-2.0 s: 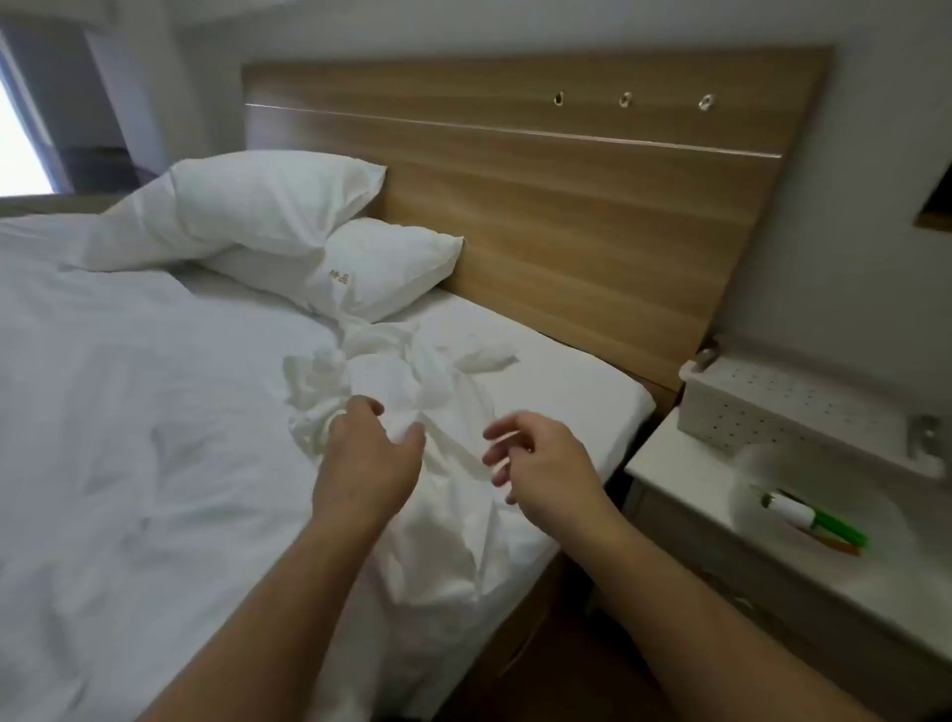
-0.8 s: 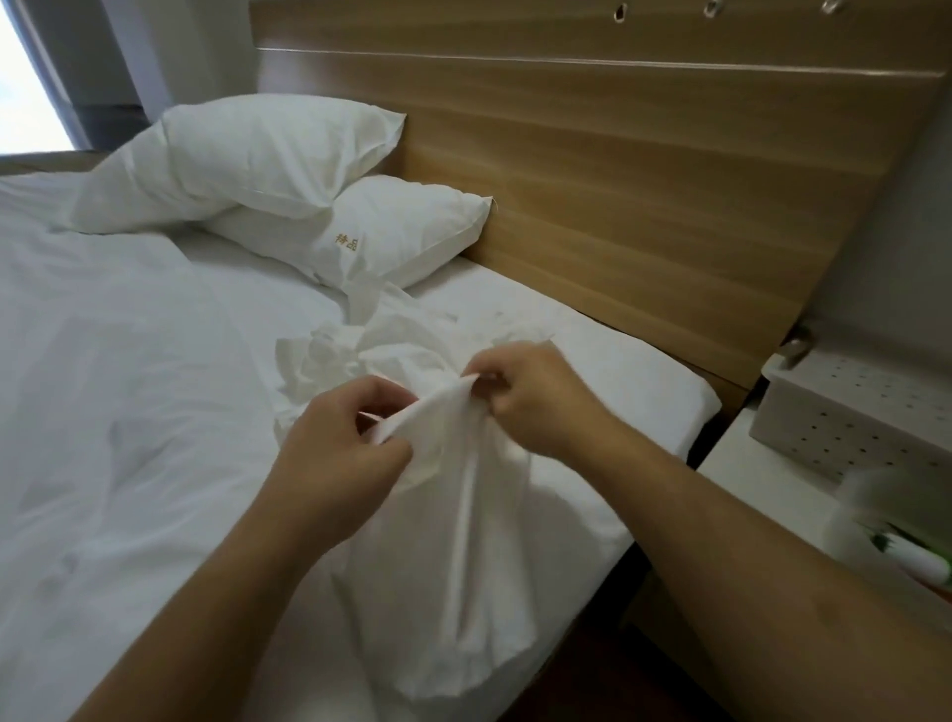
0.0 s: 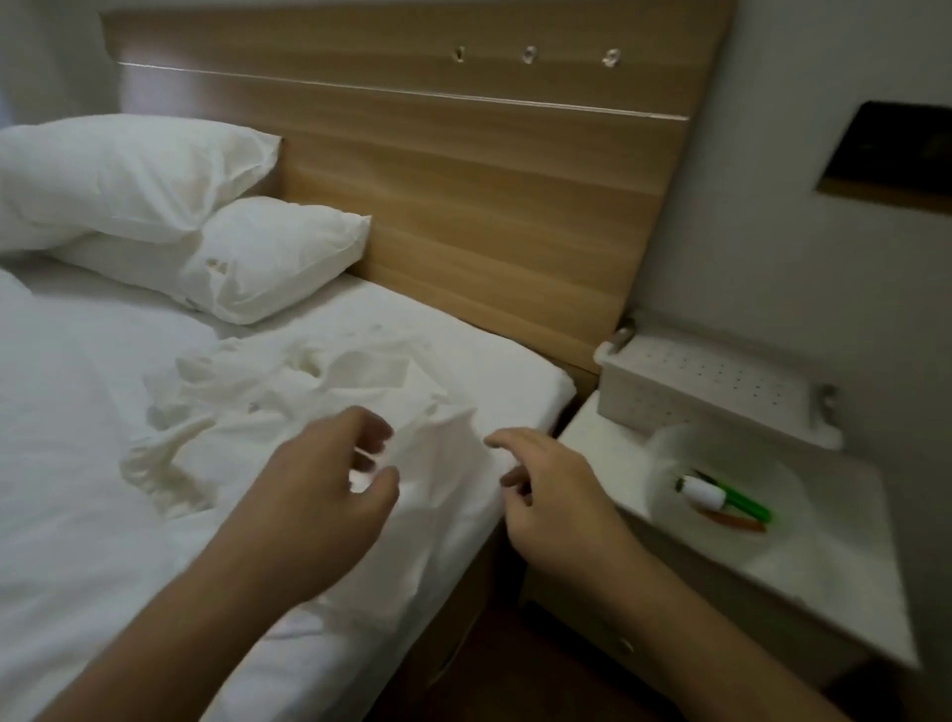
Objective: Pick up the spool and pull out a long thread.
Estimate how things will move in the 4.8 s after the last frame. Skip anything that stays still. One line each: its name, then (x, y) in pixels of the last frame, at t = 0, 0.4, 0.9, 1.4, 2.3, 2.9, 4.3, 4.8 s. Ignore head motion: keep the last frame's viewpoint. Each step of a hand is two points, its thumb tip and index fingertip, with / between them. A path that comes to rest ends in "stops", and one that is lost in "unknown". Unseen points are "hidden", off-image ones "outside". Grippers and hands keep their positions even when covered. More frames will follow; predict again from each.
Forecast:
white thread spool with green core: (702, 493) (702, 493) (713, 492) (663, 446) (493, 504) (306, 466) (298, 475) (387, 462)
sewing needle: hidden hidden hidden hidden (514, 449) (443, 490) (282, 622) (282, 622)
left hand: (397, 462)/(396, 425) (669, 489)/(692, 454) (658, 502)/(677, 493) (664, 451)/(679, 444) (488, 481)/(513, 493) (299, 452)/(315, 459) (290, 454)/(309, 462) (364, 451)/(412, 444)
right hand: (506, 486)/(482, 429) (724, 480)/(710, 461) (706, 498)/(712, 496) (649, 459)/(663, 444) (525, 452)/(517, 464) (470, 463)/(455, 470) (335, 570)/(313, 573) (436, 481)/(405, 417)

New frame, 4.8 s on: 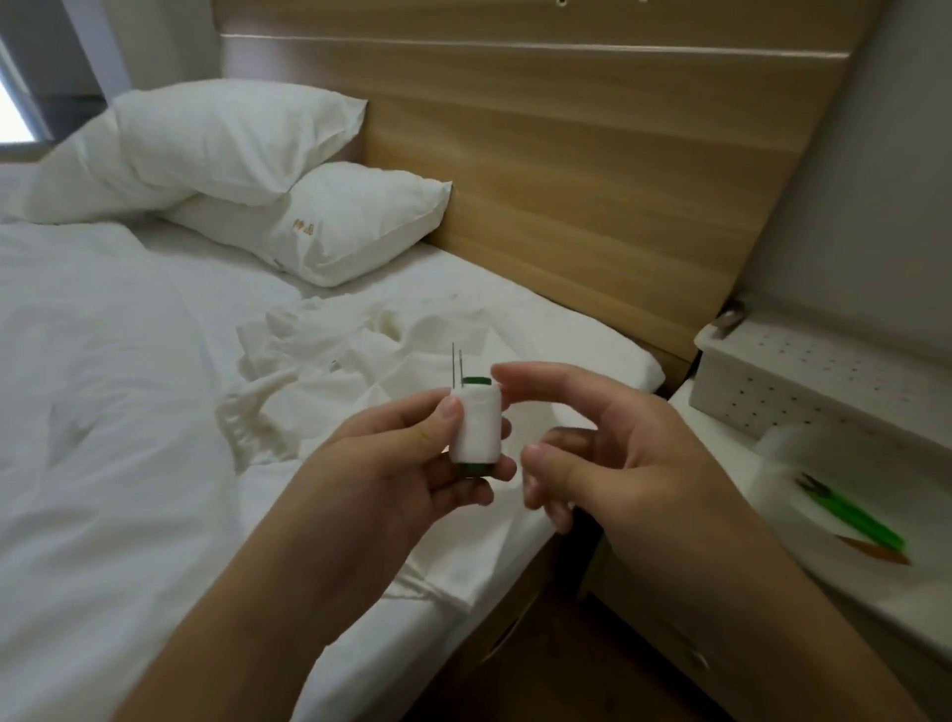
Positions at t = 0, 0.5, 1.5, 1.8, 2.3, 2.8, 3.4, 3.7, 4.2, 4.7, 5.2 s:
white thread spool with green core: (476, 426) (558, 412) (508, 426) (490, 412) (489, 433) (471, 421) (389, 358) (386, 353) (417, 356) (516, 393) (523, 402)
length of white thread: hidden hidden (705, 380) (697, 381) (684, 382) (672, 383) (642, 465) (647, 529) (618, 554) (623, 576) (632, 613)
left hand: (453, 411)/(501, 410) (539, 394)/(586, 397) (505, 422)/(525, 418) (490, 408)/(501, 405) (512, 425)/(508, 410) (502, 421)/(486, 407) (386, 350)/(396, 343) (388, 344)/(394, 331) (422, 351)/(426, 336) (524, 397)/(524, 376) (534, 409)/(525, 382)
right hand: (528, 452)/(499, 377) (604, 424)/(598, 415) (706, 360)/(697, 360) (663, 382)/(658, 393) (587, 417)/(581, 450) (702, 373)/(713, 405) (665, 444)/(647, 455) (672, 510)/(663, 529) (724, 514)/(698, 523) (575, 523)/(559, 456) (607, 483)/(596, 502)

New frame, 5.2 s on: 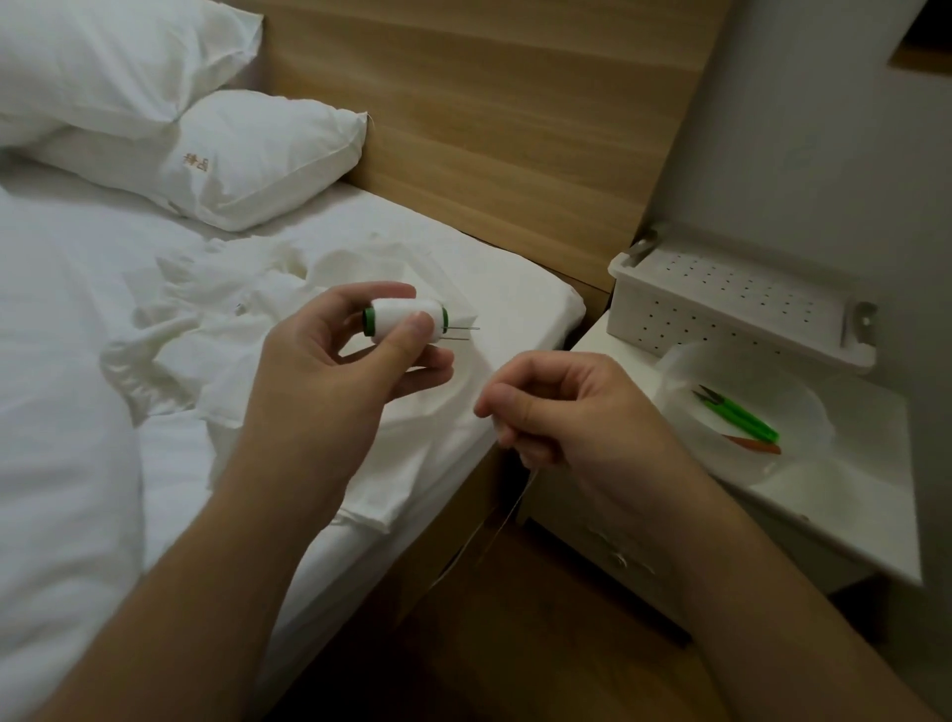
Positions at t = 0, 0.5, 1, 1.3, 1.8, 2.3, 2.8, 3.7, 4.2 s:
white thread spool with green core: (406, 320) (421, 323) (408, 322) (462, 331) (474, 328) (453, 327) (458, 320) (415, 308) (458, 322)
length of white thread: (513, 506) (555, 464) (598, 463) (598, 467) (599, 474) (600, 481) (615, 489) (642, 492) hidden
left hand: (416, 325)/(410, 300) (418, 324)/(427, 323) (407, 314)/(395, 300) (471, 333)/(451, 306) (507, 346)/(480, 307) (435, 316)/(463, 323) (442, 313)/(437, 312) (439, 294)/(443, 304) (494, 326)/(488, 323)
right hand: (492, 393)/(481, 411) (577, 359)/(562, 372) (610, 377)/(599, 392) (556, 418)/(542, 326) (535, 373)/(527, 395) (605, 343)/(589, 362) (655, 333)/(630, 348) (671, 333)/(654, 351) (542, 421)/(515, 306)

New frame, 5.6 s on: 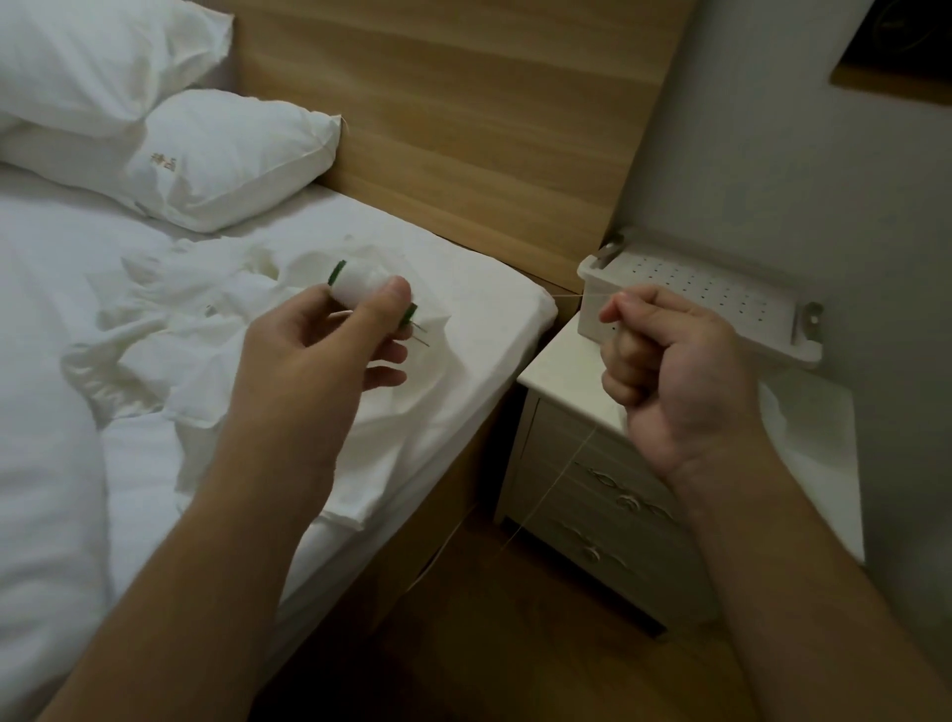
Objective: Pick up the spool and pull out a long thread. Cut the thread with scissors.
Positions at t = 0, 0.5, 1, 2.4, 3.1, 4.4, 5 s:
white thread spool with green core: (370, 292) (310, 276) (438, 308) (316, 283) (293, 278) (441, 293) (380, 264)
green thread scissors: (712, 418) (712, 418) (712, 418) hidden hidden (714, 334) (491, 304)
length of white thread: (562, 473) (581, 476) hidden (574, 477) (606, 489) (482, 408) hidden
left hand: (392, 286)/(399, 305) (325, 258)/(338, 272) (459, 322)/(453, 301) (317, 257)/(333, 273) (286, 247)/(315, 268) (433, 261)/(457, 291) (359, 215)/(404, 264)
right hand: (622, 305)/(608, 320) (632, 332)/(616, 346) (490, 416)/(477, 307) (636, 313)/(632, 335) (654, 342)/(637, 362) (719, 360)/(714, 362) (472, 345)/(463, 321)

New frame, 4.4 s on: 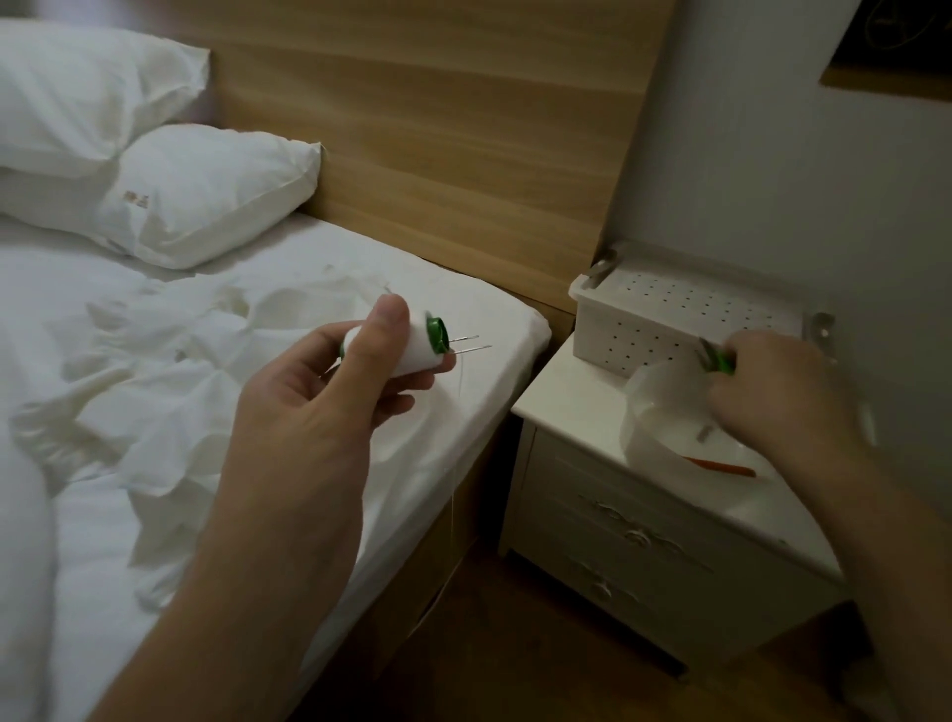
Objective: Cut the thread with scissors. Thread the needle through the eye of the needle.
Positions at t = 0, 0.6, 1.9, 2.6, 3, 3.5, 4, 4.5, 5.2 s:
white thread spool with green core: (402, 344) (330, 317) (364, 334) (419, 352) (455, 363) (493, 379) (673, 401) (668, 409) (660, 423)
green thread scissors: (718, 359) (411, 385) (362, 417) (685, 398) (674, 444) stops
length of white thread: (455, 476) hidden hidden hidden hidden hidden (410, 596) (400, 526) (387, 431)
left hand: (387, 311)/(423, 338) (293, 265)/(360, 311) (331, 279)/(396, 333) (392, 296)/(447, 345) (445, 313)/(489, 359) (473, 338)/(501, 367) (406, 321)/(475, 357) (392, 319)/(465, 353) (341, 311)/(419, 338)
right hand: (725, 383)/(720, 385) (437, 408)/(429, 375) (423, 420)/(412, 434) (681, 415)/(675, 395) (682, 401)/(656, 367) (503, 397)/(501, 361) (678, 409)/(689, 407) (647, 391)/(633, 380) (402, 433)/(388, 424)

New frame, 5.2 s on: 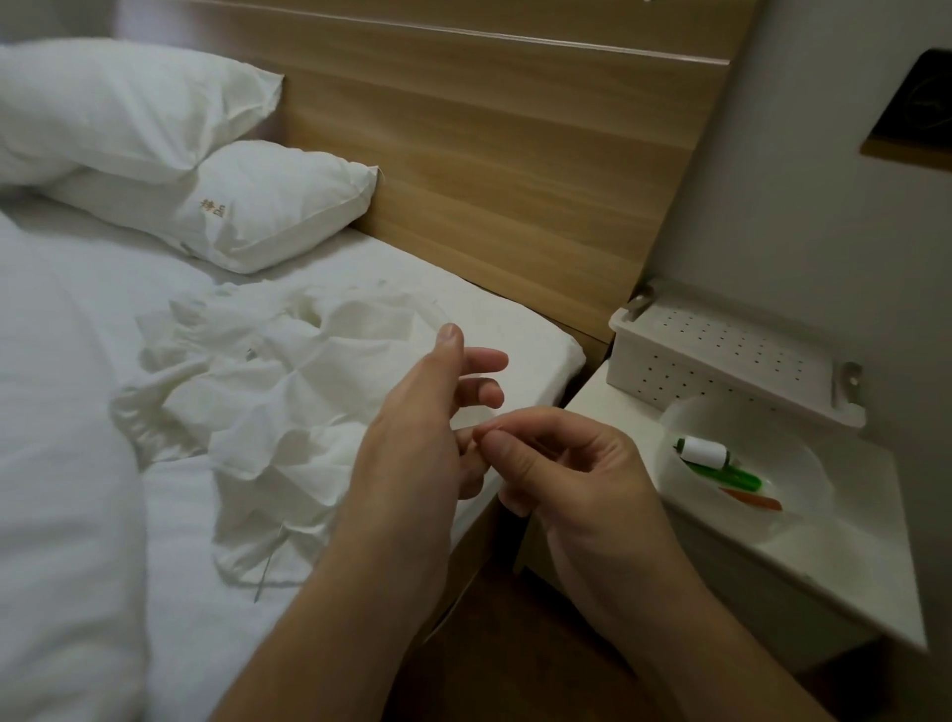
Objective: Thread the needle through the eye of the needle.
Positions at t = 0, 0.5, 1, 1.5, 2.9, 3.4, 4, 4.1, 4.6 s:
sewing needle: (263, 576) hidden hidden hidden (255, 564) (285, 503) (517, 410) (513, 411) (505, 410)
length of white thread: (479, 439) (504, 417) (497, 426) (492, 484) (441, 604) (451, 616) (577, 527) (563, 524) (527, 524)
left hand: (447, 332)/(505, 360) (503, 392)/(496, 375) (496, 414)/(502, 415) (476, 401)/(487, 427) (249, 549)/(251, 557) (289, 510)/(289, 520) (532, 436)/(537, 411) (530, 435)/(535, 411) (514, 425)/(523, 404)
right hand: (499, 441)/(478, 433) (508, 407)/(508, 407) (492, 430)/(488, 432) (476, 431)/(475, 442) (423, 465)/(424, 477) (422, 473)/(425, 488) (583, 395)/(571, 402) (572, 396)/(561, 406) (534, 368)/(523, 397)

